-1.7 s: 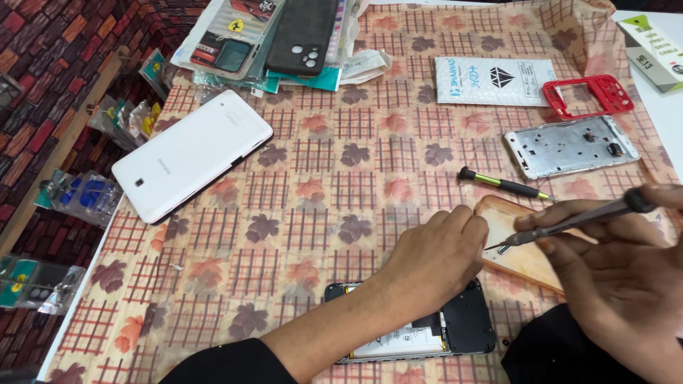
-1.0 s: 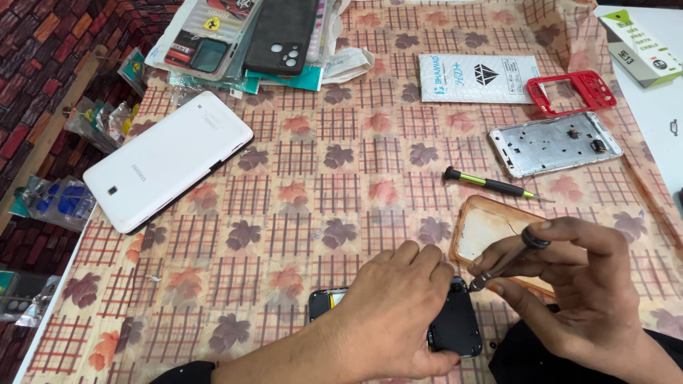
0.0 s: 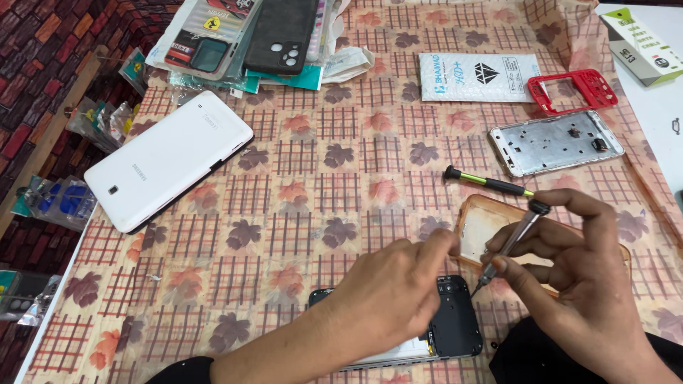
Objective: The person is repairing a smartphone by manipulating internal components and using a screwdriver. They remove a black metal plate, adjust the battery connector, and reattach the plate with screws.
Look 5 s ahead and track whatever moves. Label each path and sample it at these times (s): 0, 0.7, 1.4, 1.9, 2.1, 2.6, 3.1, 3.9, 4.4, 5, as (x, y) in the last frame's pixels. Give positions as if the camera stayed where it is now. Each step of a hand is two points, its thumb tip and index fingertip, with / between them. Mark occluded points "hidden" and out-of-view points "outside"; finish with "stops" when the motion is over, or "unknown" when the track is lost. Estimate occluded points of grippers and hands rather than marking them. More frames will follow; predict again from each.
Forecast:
silver precision screwdriver: (509, 246) (510, 241) (470, 283) (486, 273) (480, 272) (474, 273) (468, 269) (463, 272) (466, 270) (456, 304)
opened smartphone with exposed battery: (396, 323) (396, 324) (395, 319) (390, 304) stops
black cover plate: (455, 317) (455, 321) (346, 212) (335, 211) stops
left hand: (425, 293)/(441, 237) (463, 351)/(444, 281) (349, 192)/(332, 153) (402, 294)/(394, 250) (418, 307)/(408, 268) (412, 290)/(407, 287) (412, 291)/(409, 280) (417, 291)/(409, 283) (412, 288)/(401, 279) (427, 297)/(439, 242)
right hand: (504, 261)/(543, 199) (507, 256)/(538, 193) (464, 359)/(442, 294) (453, 314)/(442, 254) (448, 300)/(442, 262) (446, 306)/(438, 265) (443, 304)/(432, 266) (442, 305)/(429, 266) (444, 304)/(436, 270) (443, 337)/(437, 312)

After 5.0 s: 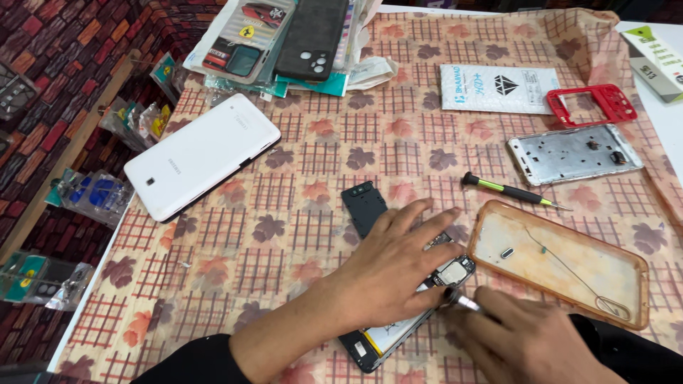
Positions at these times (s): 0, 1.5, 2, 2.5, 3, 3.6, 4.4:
silver precision screwdriver: (473, 306) (503, 374) (513, 376) (509, 380) outside outside outside
opened smartphone with exposed battery: (403, 300) (404, 318) (404, 318) (405, 319) (407, 321) (410, 320) (405, 295)
left hand: (446, 296)/(459, 244) (433, 246)/(386, 202) (439, 265)/(412, 226) (452, 345)/(460, 267) outside/(457, 331) outside/(453, 337) (380, 369)/(448, 303)
right hand: (459, 338)/(454, 312) (495, 377)/(482, 364) outside outside (549, 361)/(502, 382) outside (547, 376)/(528, 372)

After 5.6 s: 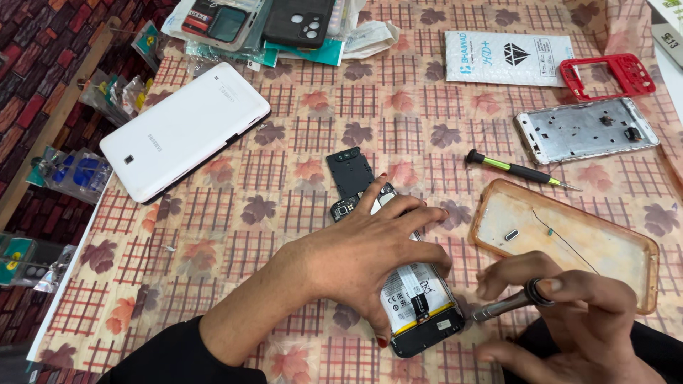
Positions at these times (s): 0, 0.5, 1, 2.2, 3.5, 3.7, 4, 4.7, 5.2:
silver precision screwdriver: (504, 305) (496, 306) (497, 306) (494, 330) (514, 314) (510, 321) (508, 328) (500, 348) (515, 353)
left hand: (373, 348)/(442, 269) (368, 350)/(441, 281) (375, 353)/(443, 282) (391, 362)/(453, 278) (404, 367)/(457, 278) (405, 367)/(458, 280) (412, 379)/(472, 292) (416, 382)/(468, 305) (412, 377)/(473, 304)
right hand: (482, 329)/(546, 280) (491, 327)/(537, 285) (490, 343)/(528, 294) (471, 337)/(516, 310) (498, 338)/(547, 303) (496, 338)/(549, 321) (498, 334)/(545, 318) (504, 342)/(496, 326) (546, 355)/(518, 348)

